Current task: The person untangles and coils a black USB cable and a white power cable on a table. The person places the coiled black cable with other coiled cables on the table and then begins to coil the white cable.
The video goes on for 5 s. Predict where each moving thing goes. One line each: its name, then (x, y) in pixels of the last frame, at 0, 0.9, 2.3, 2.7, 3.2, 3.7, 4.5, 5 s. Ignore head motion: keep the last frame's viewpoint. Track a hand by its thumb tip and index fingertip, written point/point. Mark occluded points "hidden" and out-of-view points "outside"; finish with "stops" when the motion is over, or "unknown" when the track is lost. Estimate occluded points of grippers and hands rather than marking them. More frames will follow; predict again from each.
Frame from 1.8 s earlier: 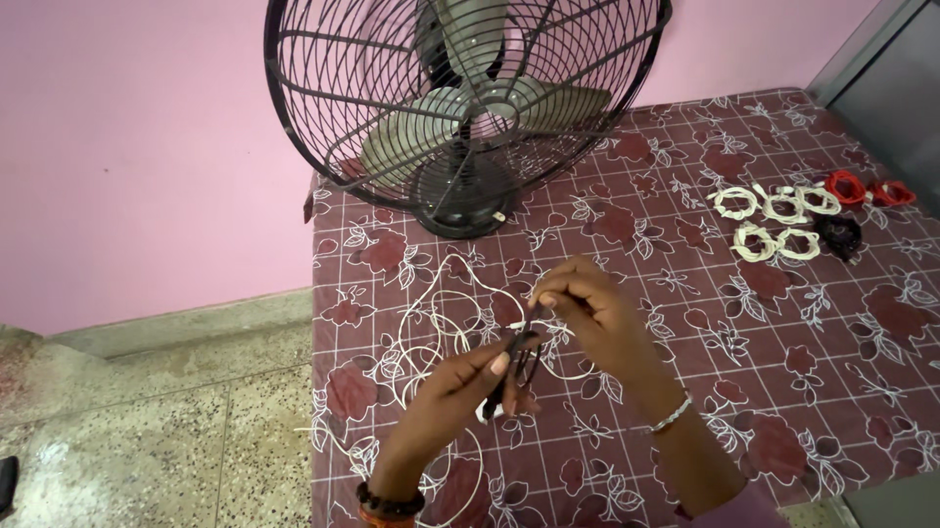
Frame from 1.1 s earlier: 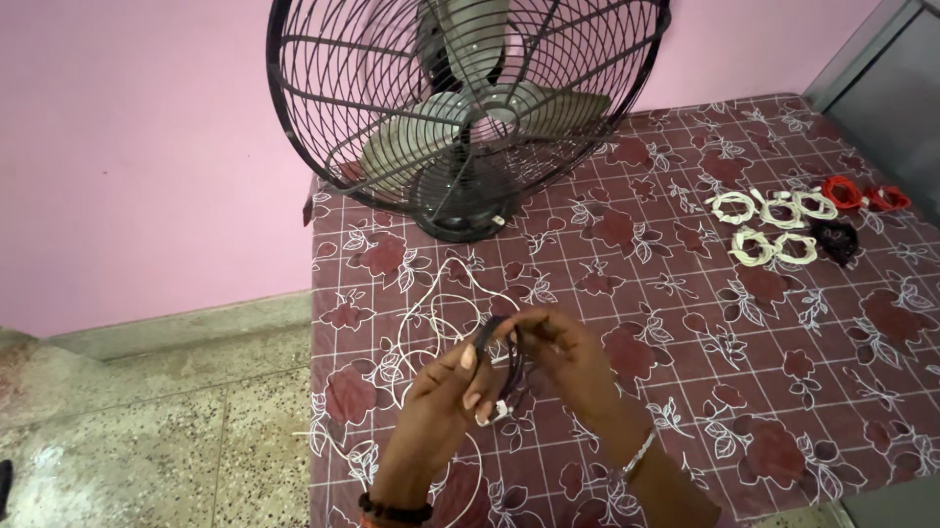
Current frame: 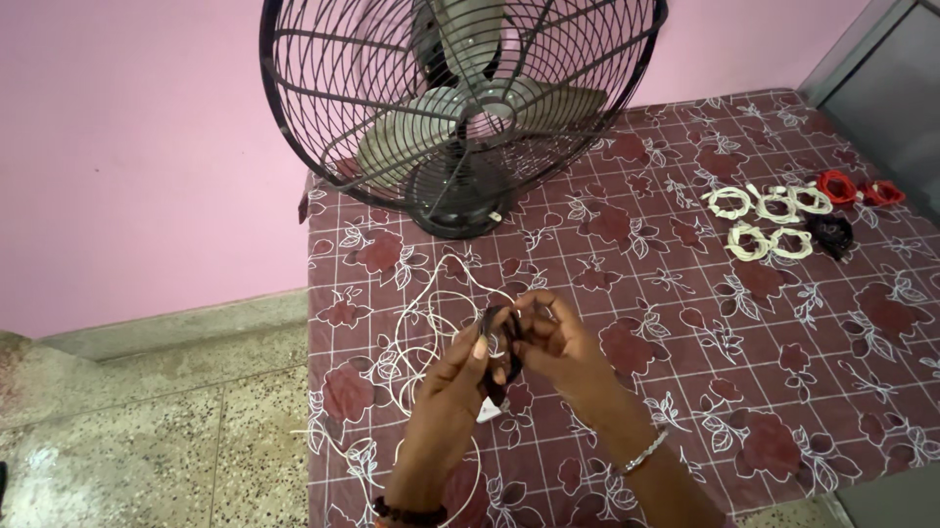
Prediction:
black USB cable: (499, 352) (493, 347) (478, 357) (488, 351) (487, 346) (490, 344) (477, 330) (472, 331)
left hand: (479, 348)/(499, 327) (478, 345)/(496, 322) (450, 346)/(477, 333) (446, 345)/(475, 326) (453, 343)/(473, 323) (457, 343)/(476, 339) (445, 337)/(452, 337) (442, 336)/(444, 336)
right hand: (517, 353)/(518, 303) (510, 356)/(507, 353) (522, 338)/(516, 333) (522, 336)/(511, 320) (513, 347)/(510, 326) (512, 335)/(510, 318) (531, 333)/(514, 342) (517, 331)/(507, 326)

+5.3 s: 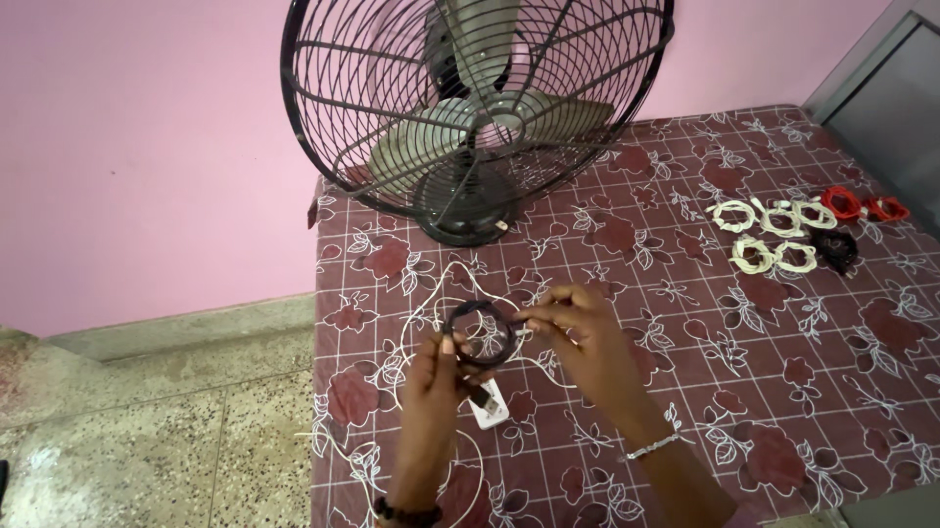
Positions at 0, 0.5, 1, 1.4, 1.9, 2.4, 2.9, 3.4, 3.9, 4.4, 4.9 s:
left hand: (443, 344)/(463, 343) (463, 353)/(478, 347) (476, 345)/(470, 327) (476, 348)/(478, 331) (475, 355)/(470, 342) (465, 352)/(458, 334) (446, 346)/(443, 331) (447, 344)/(443, 327) (444, 346)/(442, 326) (436, 333)/(435, 317) (446, 342)/(443, 329)
right hand: (530, 324)/(517, 309) (528, 333)/(518, 316) (517, 342)/(519, 325) (518, 347)/(516, 333) (491, 362)/(490, 339) (481, 377)/(482, 342) (479, 378)/(480, 359) (542, 324)/(519, 326) (523, 353)/(509, 340) (522, 356)/(513, 341) (516, 337)/(518, 324)

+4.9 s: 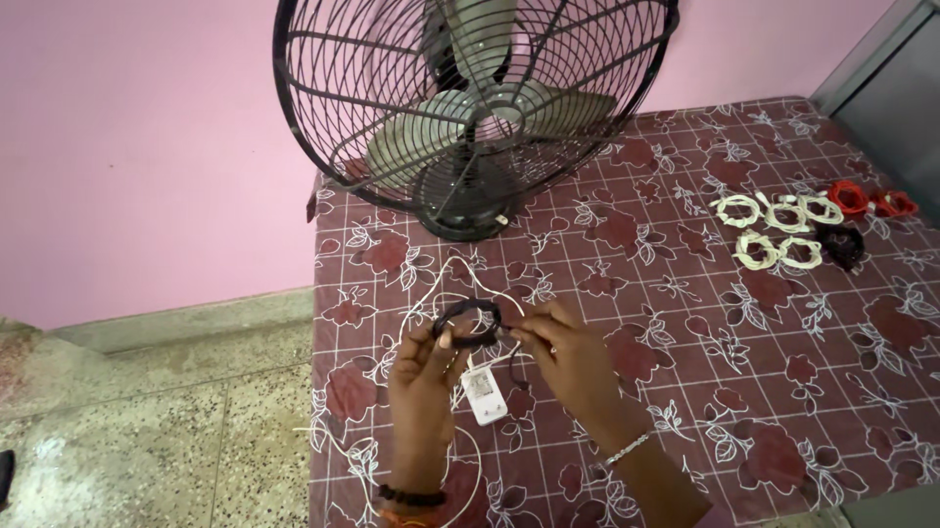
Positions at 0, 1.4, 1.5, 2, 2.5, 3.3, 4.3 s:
black USB cable: (467, 323) (507, 340) (511, 340) (496, 335) (493, 330) (479, 337) (480, 326)
left hand: (444, 340)/(441, 326) (492, 354)/(485, 348) (494, 353)/(487, 347) (479, 350)/(469, 344) (468, 337)/(463, 331) (452, 345)/(446, 335) (467, 346)/(468, 341)
right hand: (514, 335)/(516, 321) (535, 345)/(533, 335) (536, 345)/(533, 338) (515, 338)/(513, 323) (512, 341)/(506, 331) (488, 361)/(485, 359) (519, 340)/(517, 332)

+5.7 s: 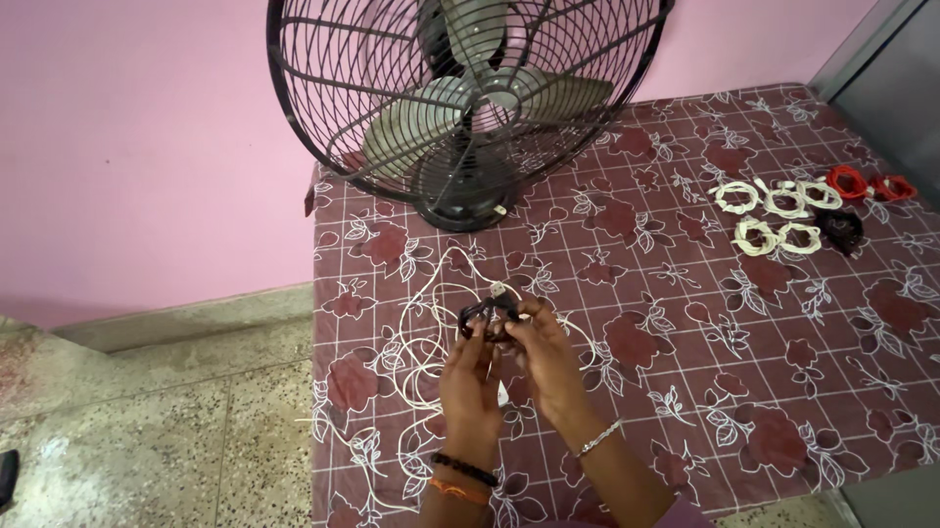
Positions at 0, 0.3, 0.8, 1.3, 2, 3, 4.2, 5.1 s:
black USB cable: (489, 317) (488, 317) (475, 310) (463, 311) (468, 321) (475, 321) (484, 325) (488, 321)
left hand: (476, 333)/(480, 324) (470, 339)/(467, 328) (462, 333)/(457, 323) (448, 329)/(444, 329) (484, 338)/(479, 330) (478, 344)/(458, 322) (463, 336)/(475, 329) (480, 334)/(473, 322)
right hand: (510, 328)/(509, 313) (509, 323)/(508, 311) (501, 329)/(495, 330) (488, 341)/(490, 334) (498, 330)/(498, 318) (501, 337)/(498, 324) (503, 330)/(499, 313) (508, 318)/(504, 313)

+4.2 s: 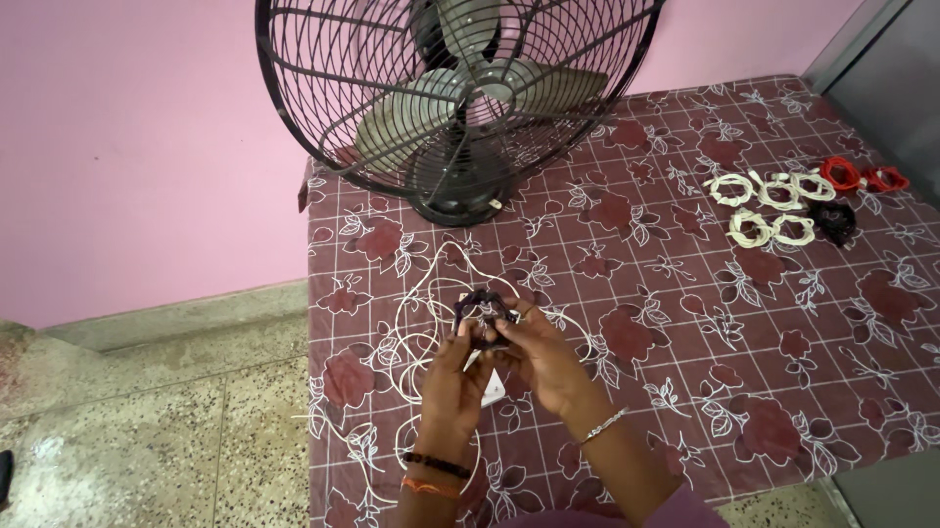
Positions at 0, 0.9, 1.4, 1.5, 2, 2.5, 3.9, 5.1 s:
black USB cable: (483, 318) (486, 314) (495, 307) (496, 307) (495, 309) (546, 306) (772, 264) (864, 191)
left hand: (462, 329)/(474, 323) (479, 327)/(472, 315) (469, 325)/(467, 311) (473, 326)/(471, 311) (485, 332)/(466, 301) (535, 338)/(509, 289) (749, 298)/(737, 246) (829, 220)/(826, 178)
right hand: (502, 324)/(498, 307) (507, 312)/(503, 307) (519, 305)/(514, 296) (518, 309)/(514, 300) (515, 317)/(520, 293) (565, 319)/(569, 291) (779, 284)/(785, 260) (863, 204)/(876, 187)

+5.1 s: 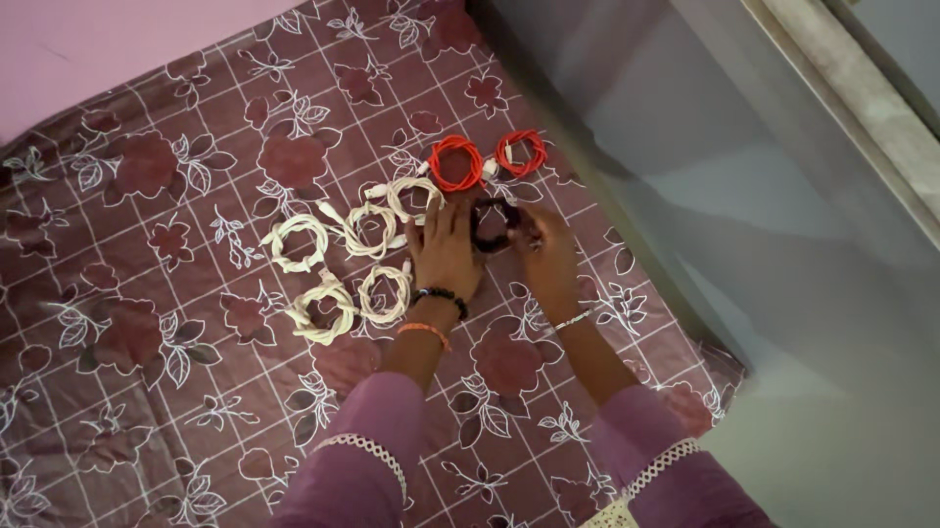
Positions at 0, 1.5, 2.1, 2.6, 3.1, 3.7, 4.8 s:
long white power cable: (0, 527) (0, 527) (0, 527) (0, 527) (99, 463) (19, 500) (55, 433)
left hand: (481, 255)/(465, 199) outside/(126, 496) outside outside outside outside outside
right hand: (509, 232)/(521, 203) outside/(160, 467) outside/(97, 513) outside/(108, 509) (140, 513)/(158, 465) outside outside

